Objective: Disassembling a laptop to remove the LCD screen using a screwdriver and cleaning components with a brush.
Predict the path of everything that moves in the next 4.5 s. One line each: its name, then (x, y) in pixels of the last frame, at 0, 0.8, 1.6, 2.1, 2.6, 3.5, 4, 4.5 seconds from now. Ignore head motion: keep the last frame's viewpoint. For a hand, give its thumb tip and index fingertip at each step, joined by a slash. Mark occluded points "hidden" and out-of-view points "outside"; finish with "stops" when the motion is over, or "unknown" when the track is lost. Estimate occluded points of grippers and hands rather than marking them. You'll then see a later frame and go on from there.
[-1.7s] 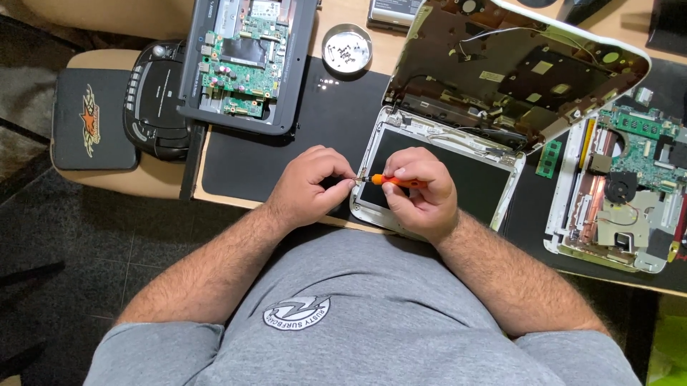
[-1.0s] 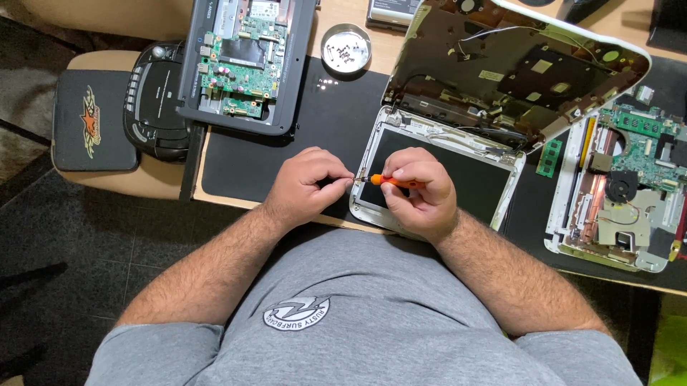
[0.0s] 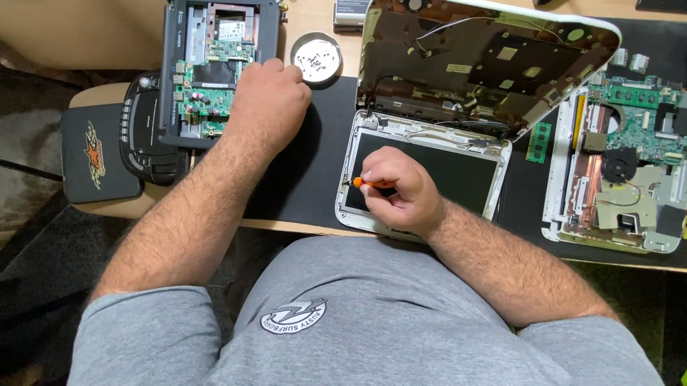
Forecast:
orange screwdriver: (370, 183) (425, 155) (517, 241) (505, 241) (501, 239) (500, 239) (509, 238) (507, 237)
left hand: (295, 105)/(296, 104) (333, 178)/(334, 166) (381, 214)/(381, 205) stops
right hand: (365, 185)/(367, 179) (415, 160)/(456, 146) (505, 240)/(532, 237) (493, 244)/(511, 240) (498, 245)/(503, 236) (495, 240)/(503, 236) (494, 234)/(518, 218) (502, 237)/(508, 225)

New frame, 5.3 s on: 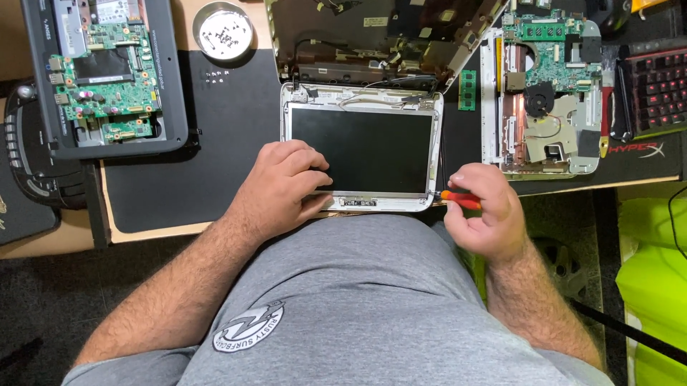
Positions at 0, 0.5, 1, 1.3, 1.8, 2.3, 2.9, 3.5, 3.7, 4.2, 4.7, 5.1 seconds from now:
orange screwdriver: (456, 197) (457, 192) (465, 192) (464, 190) (429, 195) (424, 194) (421, 195) (418, 193) (418, 196) stops
tiny screw: hidden hidden (429, 190) (416, 187) (377, 197) (375, 195) (372, 196) stops
left hand: (329, 193)/(326, 183) (328, 193)/(325, 181) (328, 192)/(325, 182) (338, 200)/(335, 184) (371, 203)/(377, 192) (369, 199)/(378, 193) (365, 195)/(373, 191) (364, 192)/(375, 189) (367, 194)/(375, 192) (363, 194)/(374, 194) (361, 198)/(367, 199) (366, 207)/(373, 199)
right hand: (447, 196)/(453, 178) (453, 191)/(456, 183) (463, 187)/(467, 184) (474, 186)/(493, 190) (441, 198)/(466, 200) (434, 199)/(459, 201) (429, 198)/(455, 200) (427, 198)/(453, 200) (426, 199)/(451, 200) (428, 200)/(449, 203) stops

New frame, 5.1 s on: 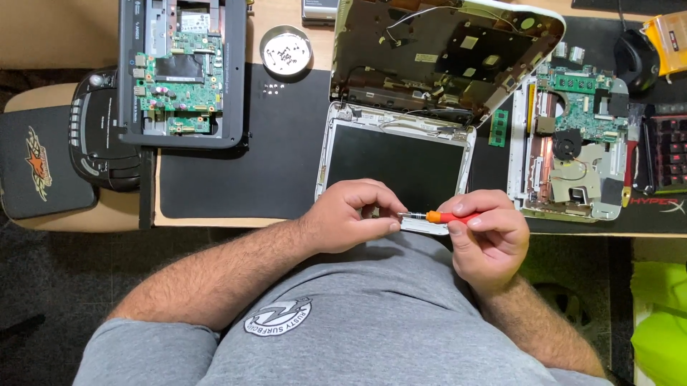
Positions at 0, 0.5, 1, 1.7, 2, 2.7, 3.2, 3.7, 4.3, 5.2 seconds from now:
orange screwdriver: (444, 218) (444, 220) (441, 197) (439, 194) (467, 191) (469, 222) (472, 217) (463, 225) hidden hidden
LCD screen panel: (395, 168) (395, 168) (395, 168) (395, 168) (395, 168) (395, 171) (396, 169) (391, 176) (437, 162) (452, 151)
left hand: (397, 221)/(404, 214) (390, 209)/(396, 208) (274, 103)/(273, 107) (271, 102)/(276, 99) (268, 88)/(259, 102) (345, 220)/(329, 164) (338, 196)/(324, 146) (328, 169)/(323, 126) (379, 157)/(384, 123) (406, 139)/(405, 149)
right hand: (454, 223)/(474, 228) (456, 224)/(475, 229) (452, 205)/(463, 209) (445, 201)/(455, 204) (479, 194)/(486, 196) (448, 230)/(462, 189) (450, 227)/(460, 186) (442, 236)/(444, 190) (493, 210)/(485, 199) (505, 212)/(498, 207)

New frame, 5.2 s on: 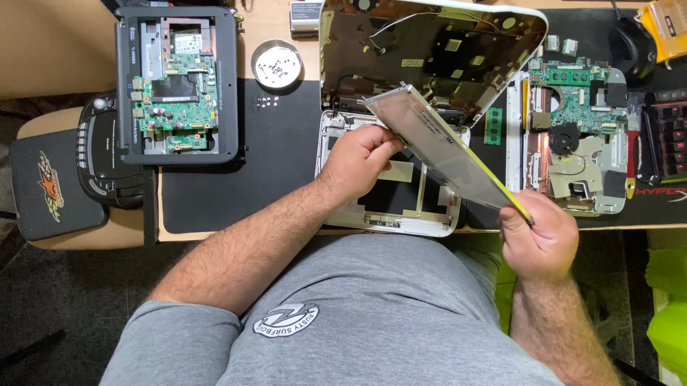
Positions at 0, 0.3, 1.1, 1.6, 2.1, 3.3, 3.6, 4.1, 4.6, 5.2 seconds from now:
orange screwdriver: hidden hidden hidden hidden (459, 208) (470, 207) (502, 192) (472, 173) (483, 189) (483, 189)
LCD screen panel: (445, 153) (443, 155) (455, 163) (399, 220) (362, 211) (385, 165) (425, 147) (418, 156) (418, 149) (419, 149)
left hand: (399, 143)/(398, 153) (398, 143)/(388, 156) (390, 151)/(386, 153) (294, 147)/(346, 169) (294, 203)/(311, 175) (328, 217)/(334, 178) (363, 196)/(373, 160) (353, 197)/(363, 164) (356, 196)/(363, 160) (354, 193)/(363, 157)
right hand: (501, 211)/(495, 206) (495, 214)/(495, 233) (515, 221)/(511, 238) (491, 225)/(476, 214) (446, 207)/(441, 179) (452, 196)/(442, 188) (488, 193)/(493, 181) (466, 177)/(470, 171) (520, 177)/(585, 145) (519, 187)/(606, 144)

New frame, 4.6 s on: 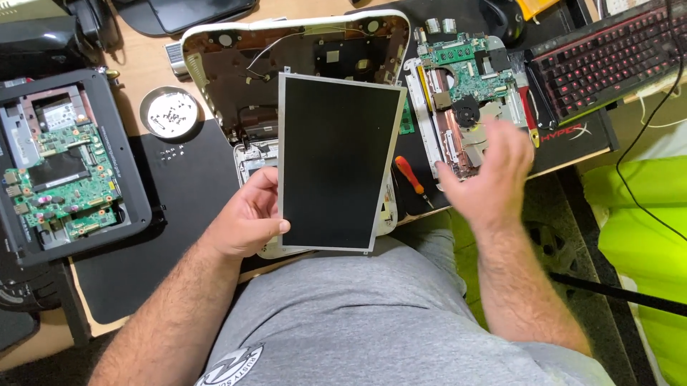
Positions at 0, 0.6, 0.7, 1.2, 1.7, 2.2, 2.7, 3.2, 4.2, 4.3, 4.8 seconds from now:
LCD screen panel: (337, 163) (340, 162) (341, 163) (342, 165) (342, 165) (339, 161) (340, 160) (338, 161) (346, 163) (346, 162) (350, 173)
laptop base with motherboard and fan: (477, 107) (477, 106) (477, 104) (477, 104) (484, 101) (532, 83) (547, 79) (488, 102) (474, 111) stops
left hand: (291, 226)/(289, 188) (290, 223)/(289, 185) (290, 223)/(290, 185) (295, 224)/(296, 186) (294, 223)/(296, 186) (294, 221)/(295, 190) (294, 220)/(293, 191) (294, 219)/(292, 191) (295, 224)/(294, 194) (298, 226)/(295, 193) (291, 209)/(291, 206)
right hand: (439, 161)/(480, 120) (442, 170)/(500, 112) (446, 163)/(497, 111) (438, 166)/(493, 108) (452, 157)/(507, 100) (485, 143)/(550, 86) (499, 144)/(565, 84) (454, 158)/(507, 102) (431, 170)/(455, 128) (429, 172)/(440, 137) (391, 215)/(380, 213)

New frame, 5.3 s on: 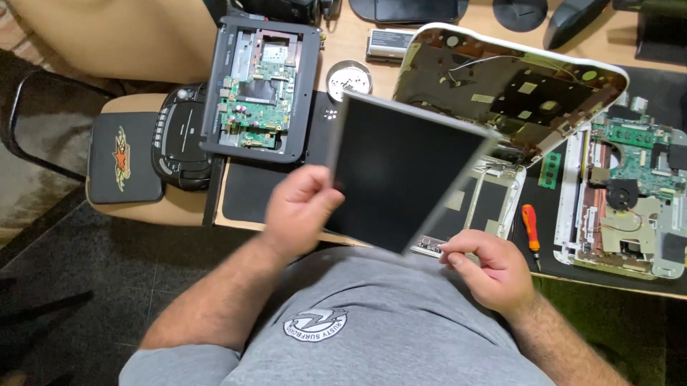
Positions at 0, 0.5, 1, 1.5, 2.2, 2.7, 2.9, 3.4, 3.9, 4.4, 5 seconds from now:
orange screwdriver: (530, 232) (530, 232) (530, 232) (530, 232) (530, 232) (530, 232) (530, 232) (530, 232) (545, 225) (571, 189) (571, 189)
LCD screen panel: (403, 172) (279, 212) (288, 205) (302, 214) (287, 211) (271, 200) (271, 197) stops
left hand: (338, 186)/(331, 195) (254, 188)/(267, 179) (272, 185)/(274, 171) (287, 260)/(290, 186) (262, 257)/(281, 192) (254, 243)/(259, 191) (258, 240)/(261, 188) (301, 243)/(302, 193) (402, 186)/(402, 149) (390, 114)/(397, 94) (392, 117)/(396, 115)
right hand: (450, 254)/(442, 255) (454, 254)/(448, 250) (453, 256)/(446, 250) (448, 255)/(441, 249) (452, 255)/(448, 249) (459, 254)/(454, 246) (461, 255)/(456, 247) (489, 251)/(486, 246) (519, 234)/(527, 216) (509, 216)/(512, 200) (421, 195)/(425, 168)

